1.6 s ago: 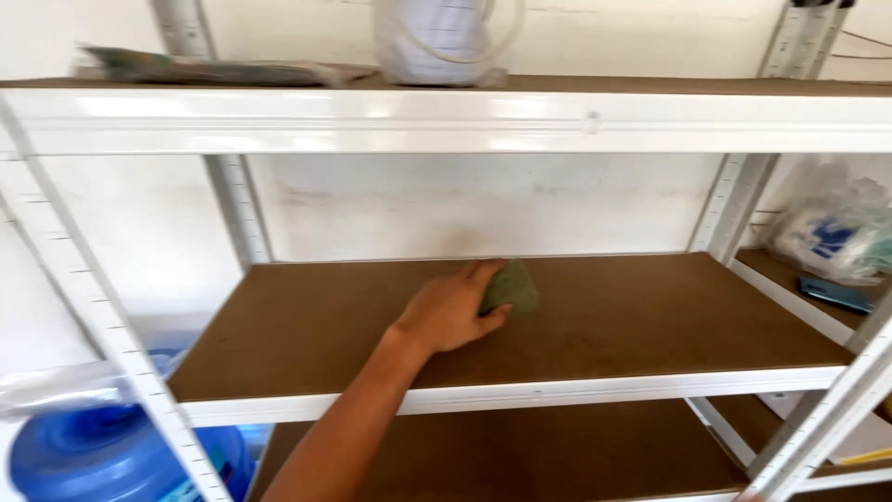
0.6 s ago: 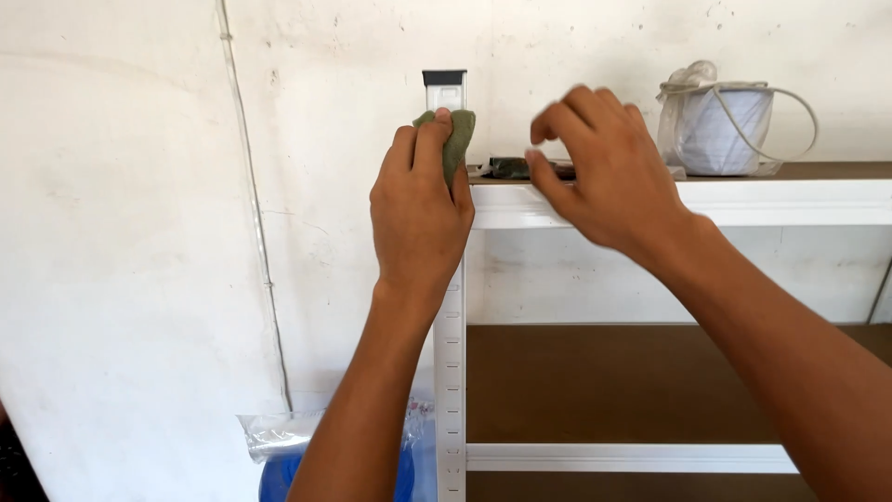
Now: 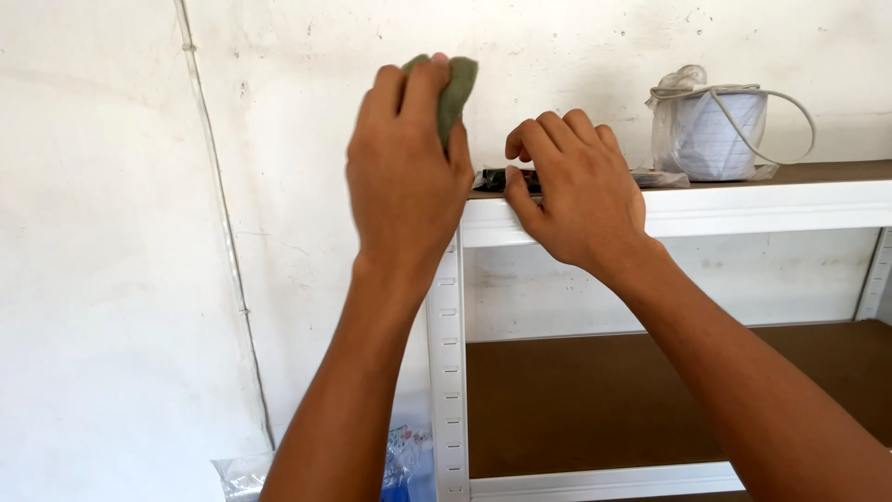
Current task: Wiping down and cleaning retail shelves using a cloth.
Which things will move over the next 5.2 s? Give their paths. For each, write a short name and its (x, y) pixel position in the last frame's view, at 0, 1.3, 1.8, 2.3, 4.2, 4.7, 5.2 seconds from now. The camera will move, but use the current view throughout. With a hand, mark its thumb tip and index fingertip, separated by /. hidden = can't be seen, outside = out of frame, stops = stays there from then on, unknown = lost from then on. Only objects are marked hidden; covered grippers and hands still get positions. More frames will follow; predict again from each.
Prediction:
green cleaning cloth: (446, 91) (449, 181) (456, 431) outside (447, 407) outside (488, 421)
left hand: (450, 132)/(441, 82) (453, 198)/(435, 163) (451, 443)/(451, 412) outside/(447, 500) (453, 416)/(454, 387) outside (457, 471)/(431, 416)

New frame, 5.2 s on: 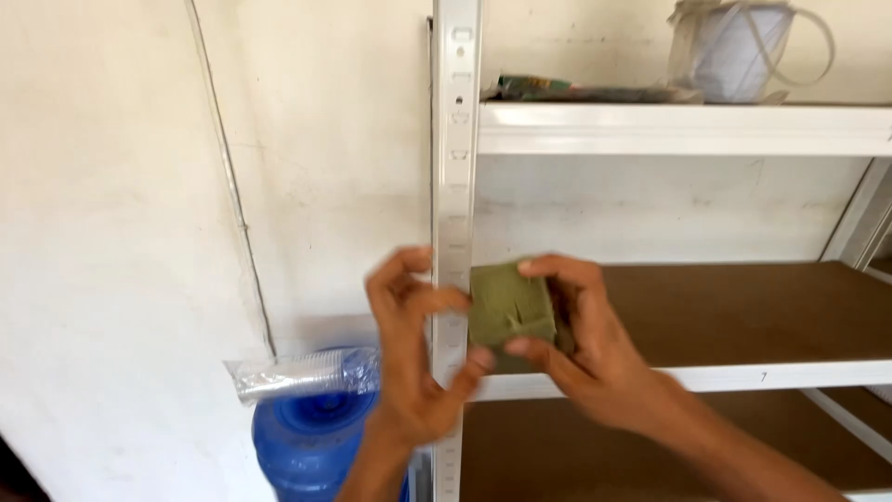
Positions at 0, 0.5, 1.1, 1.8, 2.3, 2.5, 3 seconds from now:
green cleaning cloth: (510, 310) (507, 135) (507, 137) (570, 136) (622, 148) (495, 135) (566, 145)
left hand: (484, 346)/(464, 298) (457, 161)/(426, 139) (455, 167)/(430, 144) stops
right hand: (514, 345)/(528, 267) (540, 149)/(494, 107) (541, 141)/(500, 110) (594, 134)/(559, 106) (632, 166)/(631, 113) (521, 150)/(480, 122) (588, 151)/(553, 129)

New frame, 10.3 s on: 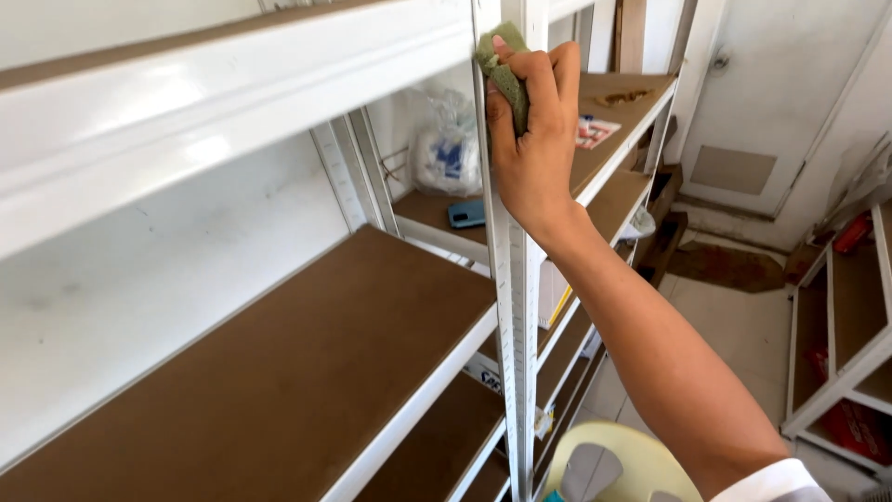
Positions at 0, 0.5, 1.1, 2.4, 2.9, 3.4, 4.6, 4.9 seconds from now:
green cleaning cloth: (503, 70) (503, 217) (508, 296) outside outside (515, 158) (520, 360) (578, 111)
right hand: (498, 83)/(505, 71) (500, 235)/(499, 211) (499, 311)/(500, 288) outside outside (513, 171)/(514, 146) (547, 345)/(552, 307) (705, 184)/(608, 136)

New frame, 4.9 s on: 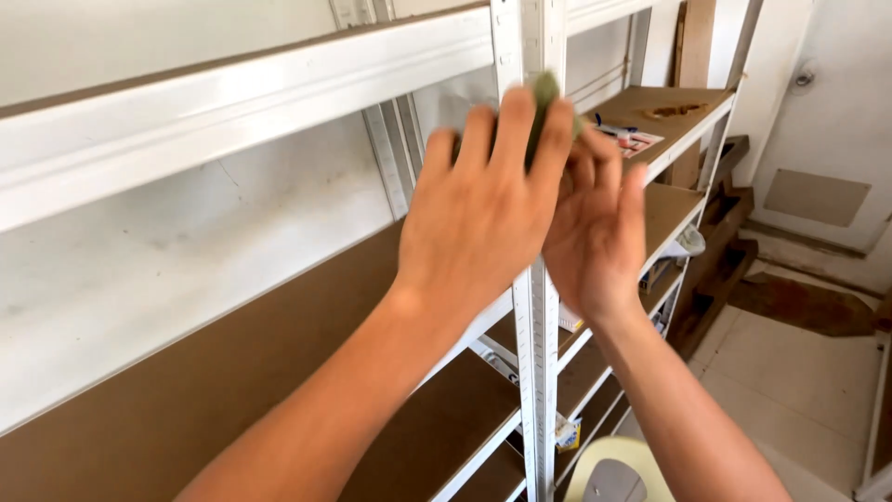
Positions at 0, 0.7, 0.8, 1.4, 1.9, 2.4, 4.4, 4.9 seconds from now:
green cleaning cloth: (541, 109) (494, 34) (488, 24) (270, 92) outside (44, 204) hidden hidden
left hand: (536, 167)/(549, 95) (484, 100)/(480, 58) (525, 57)/(530, 28) (266, 116)/(250, 102) outside (82, 232)/(40, 173) unknown
right hand: (638, 168)/(573, 131) (512, 147)/(517, 119) (501, 147)/(520, 110) (503, 152)/(521, 141) (508, 153)/(506, 167) (500, 147)/(511, 134) unknown

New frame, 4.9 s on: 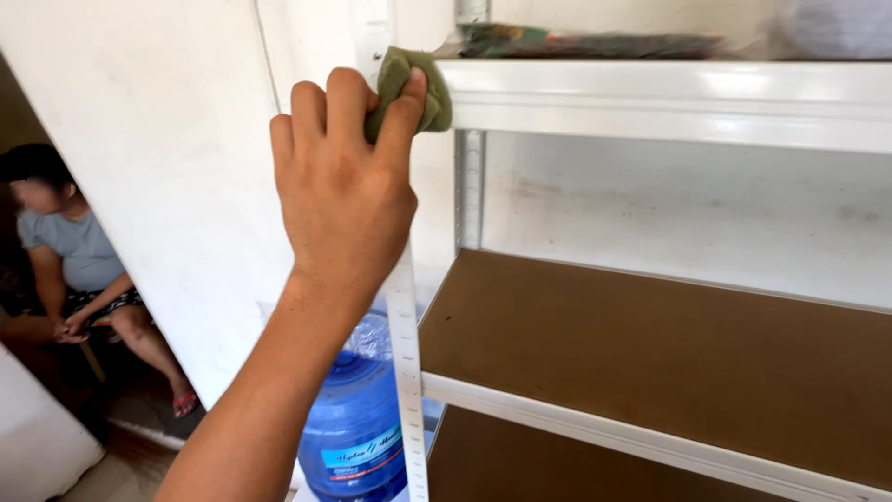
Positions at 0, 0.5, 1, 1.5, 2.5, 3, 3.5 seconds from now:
green cleaning cloth: (410, 93) outside (398, 239) (626, 413) (465, 261) (458, 265) hidden
left hand: (390, 114)/(422, 84) outside (404, 261)/(394, 221) (588, 484)/(569, 413) unknown

